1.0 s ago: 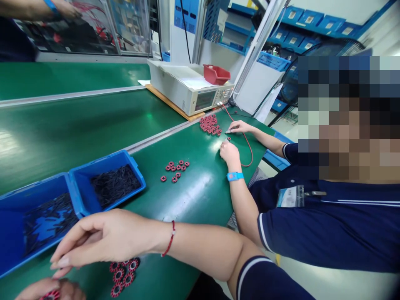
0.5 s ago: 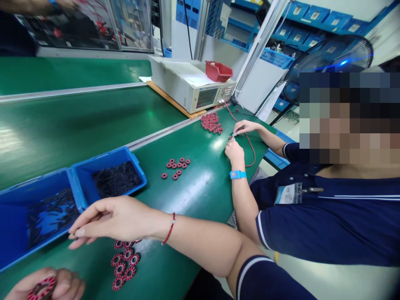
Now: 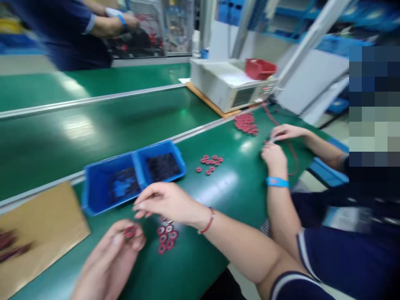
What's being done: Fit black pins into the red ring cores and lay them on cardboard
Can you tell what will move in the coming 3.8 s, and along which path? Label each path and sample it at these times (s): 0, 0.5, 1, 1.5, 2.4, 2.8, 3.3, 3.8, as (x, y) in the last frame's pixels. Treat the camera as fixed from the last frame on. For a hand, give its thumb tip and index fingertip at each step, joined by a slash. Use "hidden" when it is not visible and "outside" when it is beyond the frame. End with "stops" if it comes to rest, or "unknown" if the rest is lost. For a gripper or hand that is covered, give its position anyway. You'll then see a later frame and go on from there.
red ring core: (129, 232) (128, 234) (126, 234) (126, 234) (122, 233) (121, 225) (128, 231) (130, 233)
thin black pin: hidden (136, 214) (134, 218) (134, 218) (129, 222) (131, 215) (135, 215) (134, 220)
left hand: (125, 227)/(134, 226) (119, 229)/(131, 228) (118, 230)/(129, 230) (117, 229)/(128, 228) (117, 229)/(129, 225) (122, 224)/(123, 214) (128, 233)/(130, 223) (128, 235)/(132, 224)
right hand: (126, 216)/(137, 207) (140, 209)/(141, 210) (140, 211)/(139, 212) (141, 212)/(139, 214) (131, 223)/(133, 212) (132, 216)/(137, 209) (141, 205)/(138, 206) (139, 210)/(138, 211)

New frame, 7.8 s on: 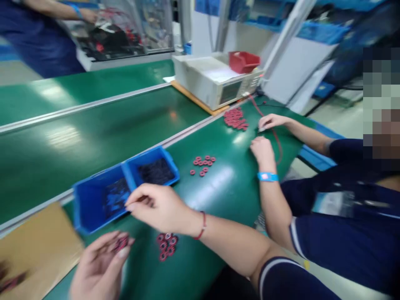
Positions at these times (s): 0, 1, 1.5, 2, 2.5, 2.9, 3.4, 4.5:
red ring core: hidden (118, 249) (108, 247) (38, 269) hidden hidden hidden hidden
red ring core: hidden (161, 241) (161, 241) (161, 241) (161, 241) (161, 241) (143, 238) (112, 248)
right hand: (126, 209)/(128, 210) (131, 231)/(126, 239) (134, 213)/(125, 202) (153, 182)/(152, 177) (150, 187)/(147, 183) (157, 181)/(154, 177) (152, 182)/(151, 184) (118, 234)/(124, 235)

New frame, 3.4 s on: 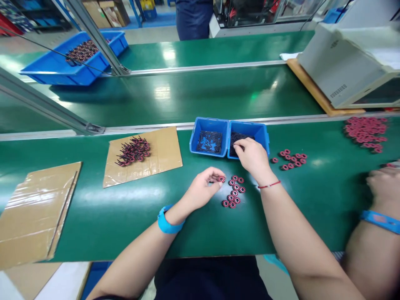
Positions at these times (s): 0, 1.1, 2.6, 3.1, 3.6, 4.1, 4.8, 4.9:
red ring core: (221, 179) (213, 170) (215, 169) (210, 170) (213, 174) (194, 156) (217, 178) (217, 177)
left hand: (223, 184)/(225, 179) (218, 175)/(215, 167) (215, 170)/(216, 167) (209, 165)/(214, 169) (213, 167)/(217, 175) (193, 155)/(197, 149) (219, 178)/(221, 175) (219, 178)/(222, 175)
right hand: (236, 145)/(232, 146) (220, 164)/(221, 167) (218, 167)/(218, 169) (219, 164)/(218, 162) (217, 170)/(217, 173) (221, 177)/(220, 181) (230, 157)/(231, 157) (228, 160)/(229, 161)

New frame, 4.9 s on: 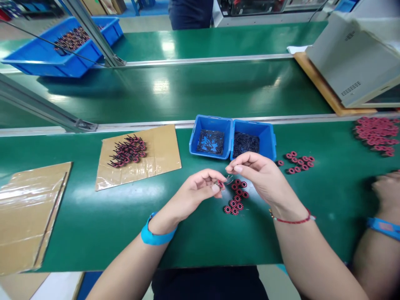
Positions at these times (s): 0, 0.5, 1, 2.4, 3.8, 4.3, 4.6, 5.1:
red ring core: (219, 185) (220, 184) (220, 184) (216, 178) (216, 175) (215, 180) (190, 160) (185, 159)
thin black pin: (228, 176) (227, 176) (227, 176) (221, 173) (218, 171) (219, 175) hidden hidden
left hand: (222, 186)/(225, 182) (221, 186)/(225, 182) (221, 186)/(225, 182) (220, 180)/(220, 174) (217, 176)/(217, 171) (215, 176)/(219, 179) (191, 158)/(192, 159) (185, 156)/(186, 157)
right hand: (232, 166)/(233, 166) (228, 169)/(230, 170) (229, 169)/(230, 170) (224, 171)/(222, 174) (222, 171)/(221, 173) (220, 174)/(217, 177) (218, 143)/(214, 145) (205, 150)/(207, 148)

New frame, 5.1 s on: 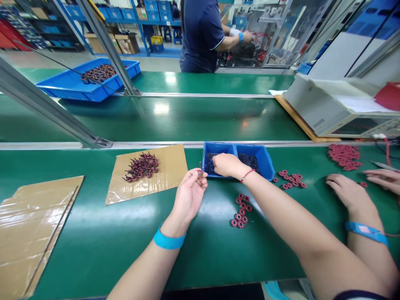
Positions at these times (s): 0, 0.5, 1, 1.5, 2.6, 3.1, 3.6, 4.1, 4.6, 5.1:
red ring core: (199, 173) (216, 181) (225, 186) (225, 188) (221, 184) (222, 183) (223, 183) (219, 180) (202, 171) (220, 184)
thin black pin: hidden (223, 159) (230, 177) (232, 180) (229, 177) (228, 177) (227, 178) hidden hidden hidden
left hand: (199, 170)/(199, 171) (216, 180)/(215, 179) (224, 185)/(226, 186) (225, 186)/(228, 187) (223, 184)/(222, 181) (223, 184)/(222, 181) (224, 184)/(222, 181) (219, 181)/(217, 178) (204, 172)/(199, 169) (218, 179)/(221, 182)
right hand: (211, 167)/(213, 165) (225, 161)/(222, 157) (235, 173)/(232, 173) (236, 177)/(233, 176) (236, 175)/(234, 175) (236, 176)/(233, 176) (235, 177)/(231, 177) (233, 166)/(227, 162) (217, 166)/(214, 167) (231, 167)/(229, 167)

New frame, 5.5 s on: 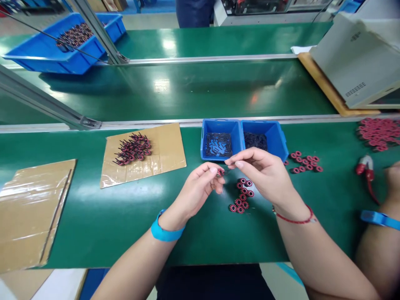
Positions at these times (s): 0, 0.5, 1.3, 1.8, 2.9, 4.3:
red ring core: (220, 172) (219, 171) (142, 167) hidden hidden hidden
red ring core: (233, 208) (233, 208) (233, 208) (233, 208) (221, 171) (222, 176)
left hand: (219, 167)/(222, 172) (218, 167)/(223, 166) (147, 168)/(146, 163) (139, 169)/(131, 164) (225, 174)/(221, 167) (223, 177)/(221, 174)
right hand: (235, 162)/(231, 163) (241, 156)/(232, 146) (233, 154)/(228, 149) (237, 154)/(233, 151) (235, 166)/(237, 167) (227, 172)/(227, 176)

